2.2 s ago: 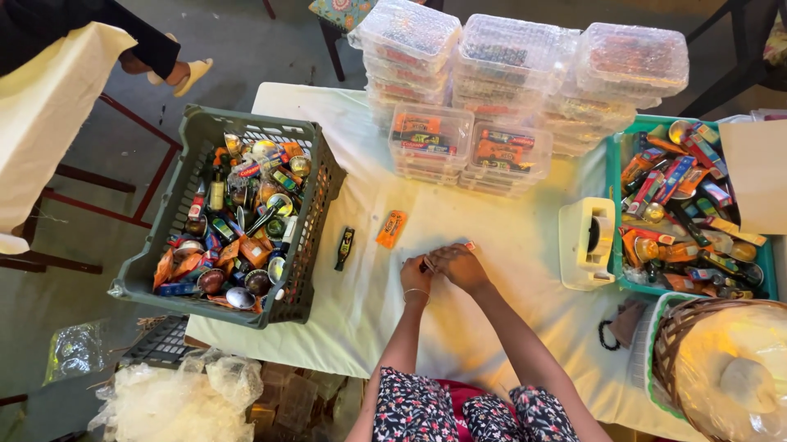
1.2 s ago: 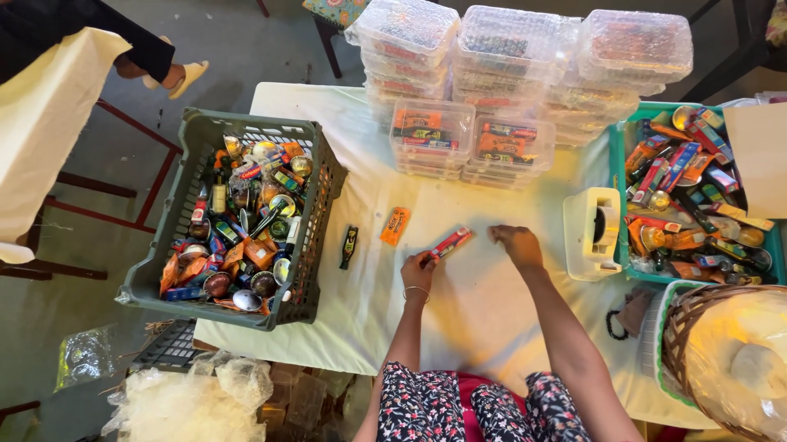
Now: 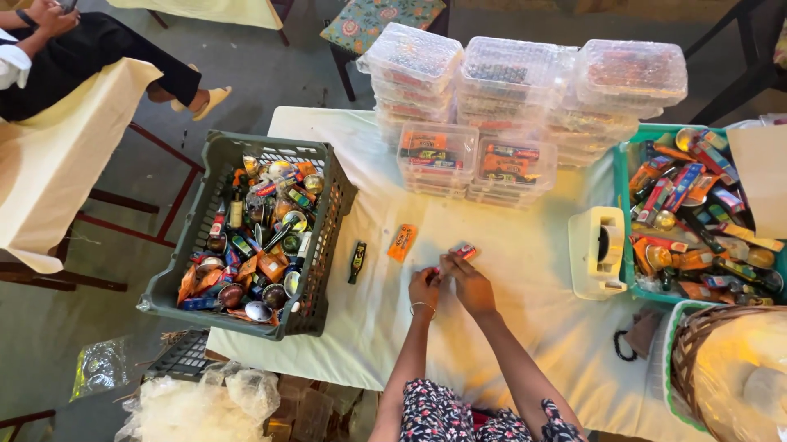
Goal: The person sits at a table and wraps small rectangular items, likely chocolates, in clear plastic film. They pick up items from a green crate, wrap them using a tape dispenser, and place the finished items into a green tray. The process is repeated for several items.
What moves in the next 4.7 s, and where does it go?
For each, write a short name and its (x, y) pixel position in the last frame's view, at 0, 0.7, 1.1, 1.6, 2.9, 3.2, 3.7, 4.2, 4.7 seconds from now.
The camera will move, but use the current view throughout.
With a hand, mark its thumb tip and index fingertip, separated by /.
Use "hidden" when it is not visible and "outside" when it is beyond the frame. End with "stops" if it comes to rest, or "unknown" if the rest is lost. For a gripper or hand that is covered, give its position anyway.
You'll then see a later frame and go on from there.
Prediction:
miniature red and blue toothpaste box: (455, 259) (463, 265) (476, 260) (461, 273) (463, 278) (462, 279) (458, 280) (460, 235) (470, 233)
left hand: (439, 273)/(434, 266) (454, 273)/(453, 264) (451, 269)/(453, 262) (446, 281)/(447, 268) (442, 285)/(442, 274) (445, 288)/(447, 274) (439, 286)/(440, 276) (451, 248)/(445, 243) (463, 259)/(458, 245)
right hand: (460, 271)/(446, 254) (479, 265)/(475, 260) (464, 274)/(456, 266) (479, 274)/(478, 266) (464, 295)/(457, 284) (470, 292)/(461, 283) (463, 287)/(454, 279) (482, 245)/(487, 240) (471, 246)/(471, 239)

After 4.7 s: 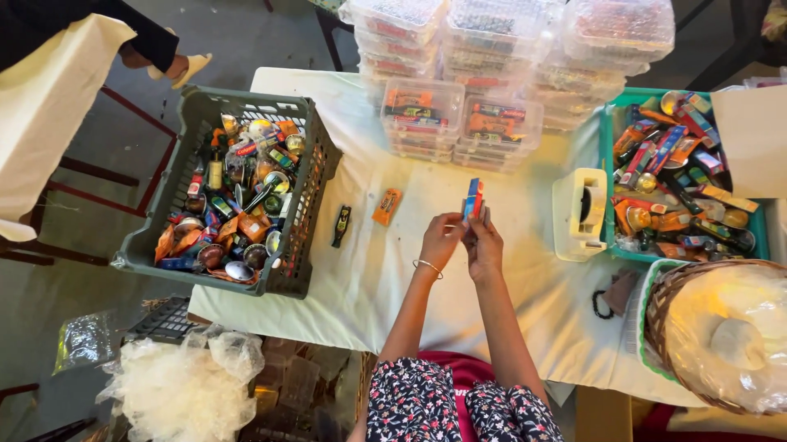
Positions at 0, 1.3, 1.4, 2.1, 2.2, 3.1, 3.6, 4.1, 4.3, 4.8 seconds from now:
miniature red and blue toothpaste box: (472, 203) (469, 204) (457, 204) (479, 179) (490, 187) (465, 213) (434, 198) (460, 228) (460, 227) (455, 194)
small folded brown sandpaper piece: (481, 217) hidden hidden (491, 183) (504, 183) (479, 195) (435, 219) (484, 204) (496, 208) (465, 219)
left hand: (464, 229)/(460, 216) (471, 215)/(462, 192) (457, 211)/(449, 192) (468, 186)/(476, 174) (483, 192)/(496, 178) (459, 200)/(461, 211) (423, 196)/(429, 185) (463, 209)/(473, 207) (461, 209)/(473, 206) (454, 197)/(463, 187)
right hand: (474, 215)/(473, 209) (480, 211)/(468, 210) (471, 217)/(460, 219) (483, 210)/(492, 190) (493, 205)/(505, 184) (475, 215)/(469, 197) (430, 258)/(438, 227) (487, 207)/(490, 193) (503, 205)/(502, 194) (476, 216)/(471, 204)

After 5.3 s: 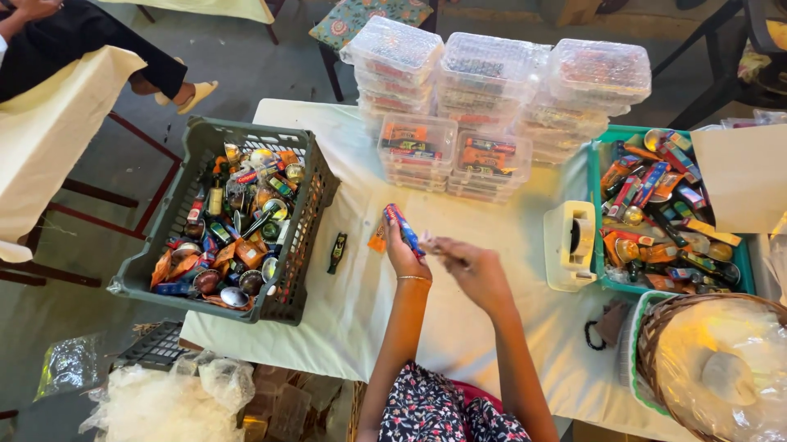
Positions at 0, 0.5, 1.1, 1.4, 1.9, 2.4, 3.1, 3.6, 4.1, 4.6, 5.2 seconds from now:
miniature red and blue toothpaste box: (405, 232) (451, 231) (472, 237) (469, 223) (428, 160) (504, 182) (519, 207) (476, 163) (519, 230) (514, 194) (515, 183)
small folded brown sandpaper piece: (429, 244) (470, 239) (501, 222) (486, 211) (472, 233) (503, 206) (537, 210) (488, 220) (537, 222) hidden hidden
left hand: (391, 222)/(388, 210) (448, 226)/(456, 212) (476, 228)/(472, 211) (474, 224)/(466, 210) (419, 152)/(412, 136) (498, 184)/(497, 167) (512, 209)/(517, 188) (491, 168)/(468, 139) (527, 236)/(527, 203) (522, 200)/(519, 167) (520, 196)/(518, 163)
right hand: (444, 257)/(438, 242) (462, 239)/(465, 230) (520, 223)/(512, 208) (486, 223)/(483, 206) (481, 236)/(472, 228) (507, 235)/(504, 205) (527, 223)/(523, 204) (481, 235)/(471, 220) (560, 224)/(529, 202) (533, 228)/(488, 220) (490, 233)/(469, 223)

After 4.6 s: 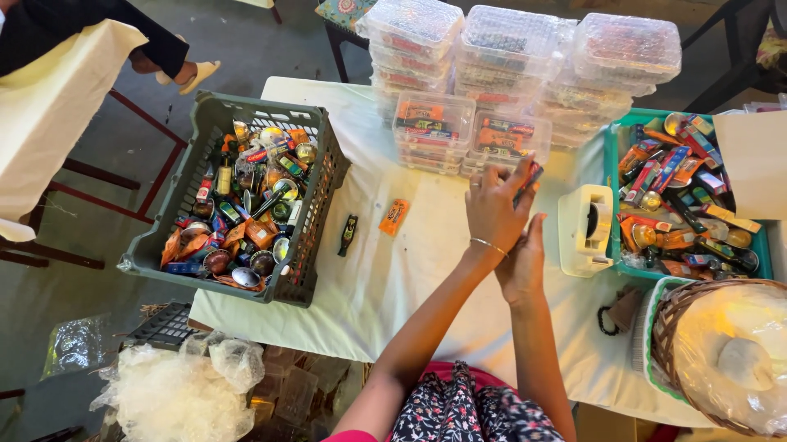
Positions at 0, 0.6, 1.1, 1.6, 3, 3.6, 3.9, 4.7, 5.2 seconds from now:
miniature red and blue toothpaste box: (526, 182) (528, 171) (528, 222) (476, 192) (467, 226) (441, 189) (475, 200) (458, 194) (487, 221)
small folded brown sandpaper piece: hidden hidden (547, 211) hidden (478, 213) (461, 241) (478, 233) (467, 234) (497, 229)
left hand: (534, 188)/(533, 154) (533, 184)/(532, 150) (537, 237)/(534, 193) (460, 188)/(477, 197) (468, 212)/(483, 196) (440, 179)/(429, 165) (469, 195)/(469, 186) (456, 195)/(456, 182) (489, 224)/(486, 210)
right hand: (544, 217)/(497, 209) (500, 222)/(478, 212) (566, 212)/(546, 195) (488, 225)/(483, 203) (483, 219)/(490, 201) (471, 236)/(465, 221) (485, 226)/(487, 210) (476, 234)/(472, 220) (502, 226)/(505, 215)

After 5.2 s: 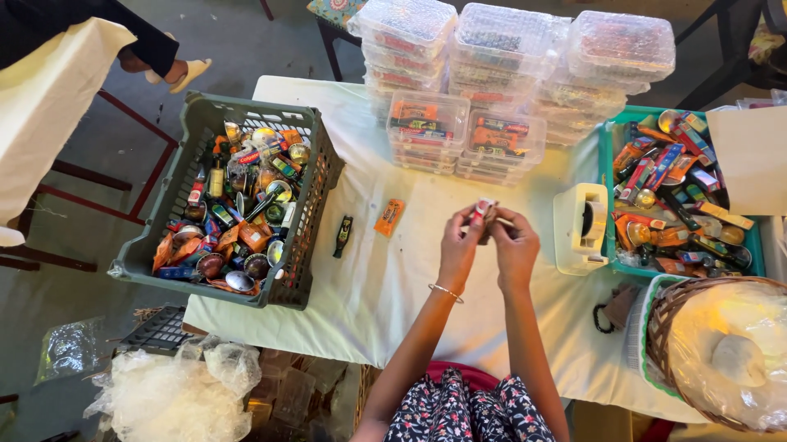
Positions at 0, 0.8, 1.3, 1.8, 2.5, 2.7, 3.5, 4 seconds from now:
miniature red and blue toothpaste box: (478, 216) (430, 203) (470, 218) (475, 217) (440, 198) (456, 201) (451, 199) (441, 197)
small folded brown sandpaper piece: (488, 223) (445, 245) (480, 226) (486, 222) (452, 240) (463, 229) (463, 231) (450, 242)
left hand: (480, 219)/(476, 206) (422, 202)/(417, 187) (466, 214)/(472, 208) (471, 216)/(473, 204) (434, 201)/(436, 190) (451, 206)/(454, 196) (448, 202)/(448, 185) (439, 200)/(437, 187)
right hand: (493, 220)/(496, 210) (450, 244)/(447, 234) (486, 221)/(487, 212) (491, 221)/(490, 212) (457, 238)/(454, 230) (467, 227)/(468, 218) (467, 232)/(468, 223) (456, 242)/(453, 234)

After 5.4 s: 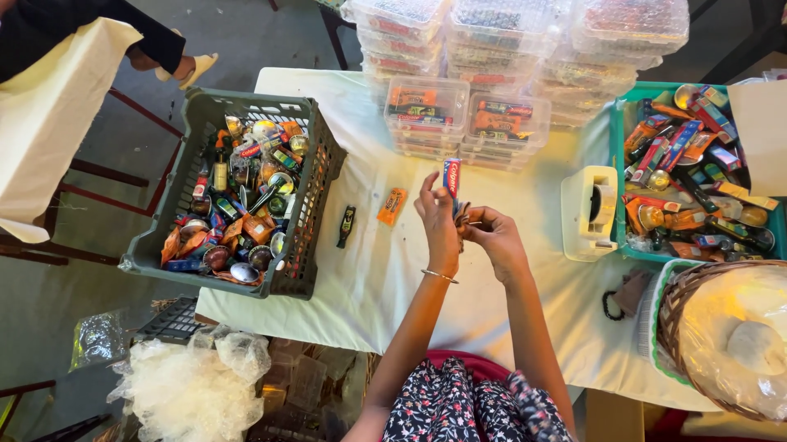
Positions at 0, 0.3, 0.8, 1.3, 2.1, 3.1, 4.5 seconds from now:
miniature red and blue toothpaste box: (451, 185) (467, 191) (485, 204) (487, 194) (479, 224) (444, 200) (459, 209)
small folded brown sandpaper piece: (462, 223) (474, 225) (501, 207) (494, 215) (505, 207) (461, 228) (454, 238)
left hand: (441, 187)/(435, 172) (472, 198)/(459, 190) (482, 219)/(476, 204) (483, 205)/(479, 188) (478, 226)/(481, 212) (452, 218)/(438, 189) (446, 220)/(453, 205)
right hand: (465, 228)/(463, 219) (476, 222)/(475, 213) (507, 206)/(509, 203) (496, 214)/(497, 209) (513, 205)/(516, 201) (470, 227)/(464, 217) (461, 230)/(459, 216)

